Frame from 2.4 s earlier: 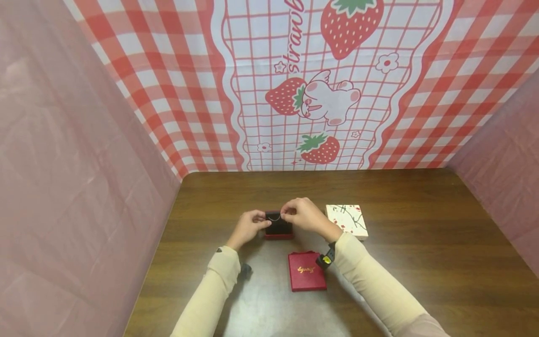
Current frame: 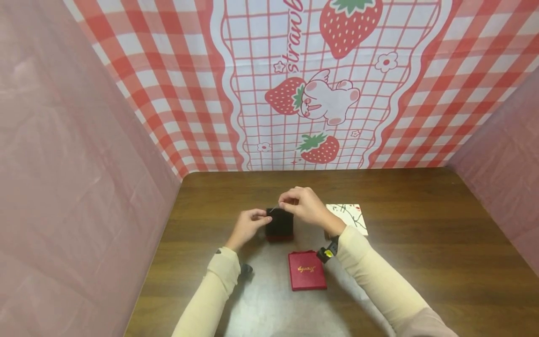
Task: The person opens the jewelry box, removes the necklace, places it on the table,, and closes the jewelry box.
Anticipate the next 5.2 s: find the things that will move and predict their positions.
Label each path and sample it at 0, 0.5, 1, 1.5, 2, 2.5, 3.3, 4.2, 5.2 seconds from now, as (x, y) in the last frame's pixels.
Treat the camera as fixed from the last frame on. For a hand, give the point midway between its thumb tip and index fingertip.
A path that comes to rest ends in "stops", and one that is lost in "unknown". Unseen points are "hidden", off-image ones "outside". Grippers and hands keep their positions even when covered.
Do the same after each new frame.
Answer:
thin chain necklace with pendant: (277, 207) (275, 202) (286, 201) (289, 200) (292, 193) (293, 193) (297, 188) (298, 188) (314, 176)
black square foam insert: (280, 223) (282, 224) (285, 229) (285, 229) (278, 217) (276, 216) (274, 217) (273, 218) (266, 220)
red jewelry box base: (279, 238) (278, 238) (272, 214) (274, 213) (280, 230) stops
left hand: (275, 216) (279, 217) (282, 220) (281, 220) (272, 212) (270, 212) (268, 212) (266, 213) (262, 214)
right hand: (285, 204) (281, 195) (283, 191) (287, 184) (295, 178) (298, 175) (304, 171) (311, 168) (325, 159)

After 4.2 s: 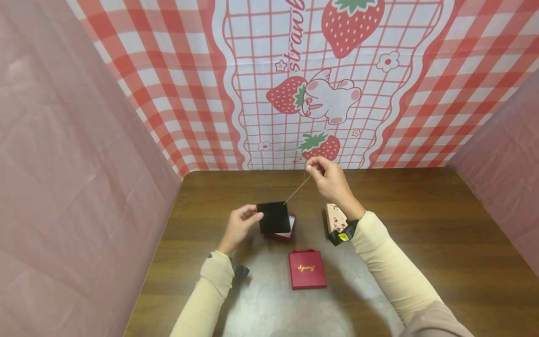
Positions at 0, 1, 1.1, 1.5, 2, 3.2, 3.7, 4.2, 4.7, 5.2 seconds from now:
thin chain necklace with pendant: (299, 187) (314, 175) (322, 174) (308, 187) (313, 186) (311, 187) (312, 193) (302, 173) (299, 196) (299, 197)
black square foam insert: (274, 217) (267, 220) (268, 218) (265, 209) (267, 209) (272, 210) (271, 212) stops
right hand: (312, 167) (326, 158) (326, 158) (323, 163) (319, 166) (318, 173) (318, 178) (311, 159) (307, 203) (308, 216)

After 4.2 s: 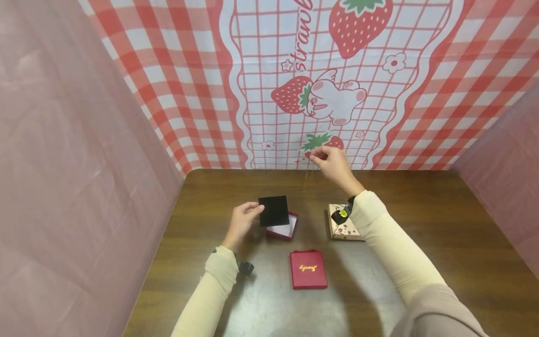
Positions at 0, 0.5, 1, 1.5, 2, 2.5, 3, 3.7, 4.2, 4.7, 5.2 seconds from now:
thin chain necklace with pendant: (307, 173) (303, 195) (304, 197) (304, 199) (303, 200) (304, 201) (305, 203) (306, 196) stops
right hand: (315, 159) (310, 203) (310, 216) (311, 220) (311, 225) (311, 227) (311, 225) (306, 217) (306, 211) (302, 209) (297, 212)

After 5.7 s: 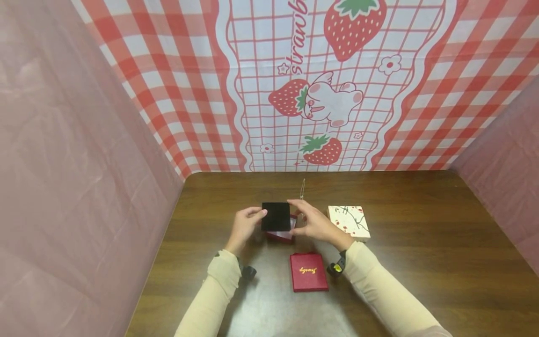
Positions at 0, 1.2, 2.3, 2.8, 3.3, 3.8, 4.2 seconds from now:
left hand: (271, 210) (272, 208) (276, 213) (276, 214) (277, 216) stops

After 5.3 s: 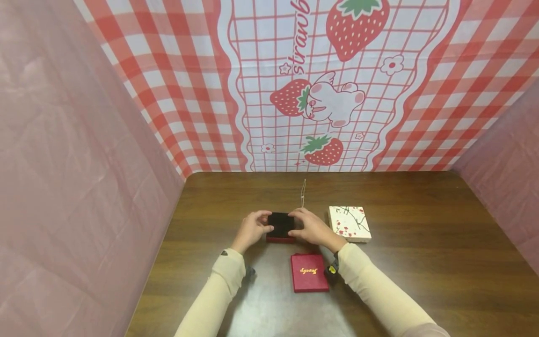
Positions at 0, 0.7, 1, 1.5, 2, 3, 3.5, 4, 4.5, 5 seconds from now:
right hand: (293, 223) (293, 225) (293, 225) (293, 226) (292, 227) (292, 229) (292, 226) (294, 222) (299, 222) (305, 223)

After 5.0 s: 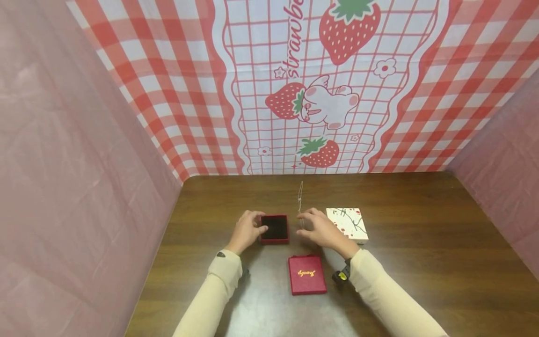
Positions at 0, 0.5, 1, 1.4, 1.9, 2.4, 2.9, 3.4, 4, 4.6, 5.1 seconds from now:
red lid with gold lettering: (307, 275) (307, 275) (307, 275) (307, 275) (307, 275) (307, 275) (307, 275) (307, 274) (308, 263) (306, 245) (303, 239)
right hand: (302, 224) (308, 231) (312, 246) (314, 258) (314, 269) (316, 271) (315, 272) (316, 271) (317, 261) (316, 245) (311, 238)

